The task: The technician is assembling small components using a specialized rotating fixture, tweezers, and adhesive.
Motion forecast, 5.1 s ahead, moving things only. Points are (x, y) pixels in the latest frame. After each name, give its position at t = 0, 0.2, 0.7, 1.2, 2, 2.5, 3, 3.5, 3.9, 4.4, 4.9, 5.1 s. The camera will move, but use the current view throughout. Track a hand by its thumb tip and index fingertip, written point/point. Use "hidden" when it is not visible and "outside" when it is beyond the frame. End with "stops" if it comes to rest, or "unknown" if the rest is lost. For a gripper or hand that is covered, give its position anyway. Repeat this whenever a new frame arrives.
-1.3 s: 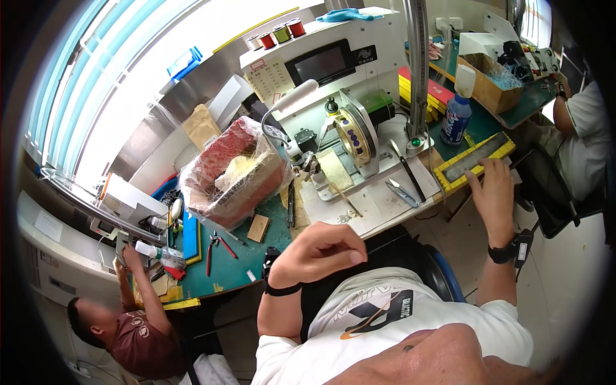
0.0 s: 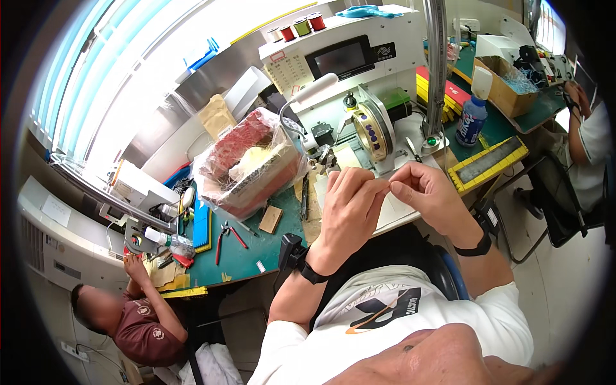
left hand: (383, 192)/(386, 184) (340, 170)/(340, 165) (317, 152)/(315, 143) (364, 140)/(361, 130) (310, 161)/(308, 162) (305, 160)/(304, 162) (307, 159)/(310, 151) (319, 144)/(321, 145) (330, 160)/(333, 157) (319, 139)/(321, 139) (327, 145)/(333, 139) (325, 141)/(326, 137)
right hand: (389, 190)/(387, 188) (401, 154)/(405, 158) (378, 129)/(373, 128) (375, 129)/(369, 126) (445, 108)/(446, 108) (440, 134)/(440, 133) (451, 147)/(451, 135) (372, 189)/(369, 181) (342, 152)/(336, 158) (335, 145)/(332, 149) (334, 141)/(328, 144) (338, 158)/(335, 160)

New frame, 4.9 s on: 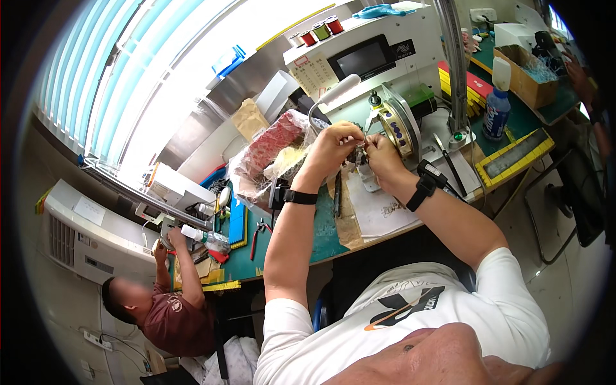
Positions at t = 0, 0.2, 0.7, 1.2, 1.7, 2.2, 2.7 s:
thin brass lever rod: hidden hidden (384, 185) (384, 177) (386, 158) (383, 169) (383, 169)
left hand: (357, 144)/(361, 138) (354, 139)/(354, 136) (361, 155)/(360, 153) (362, 158)/(361, 155) stops
right hand: (364, 140)/(359, 142) (368, 156)/(365, 158) (393, 198)/(402, 194) (396, 183)/(406, 187) (399, 172)/(404, 175) (405, 178)/(410, 175) (472, 112)/(471, 107)

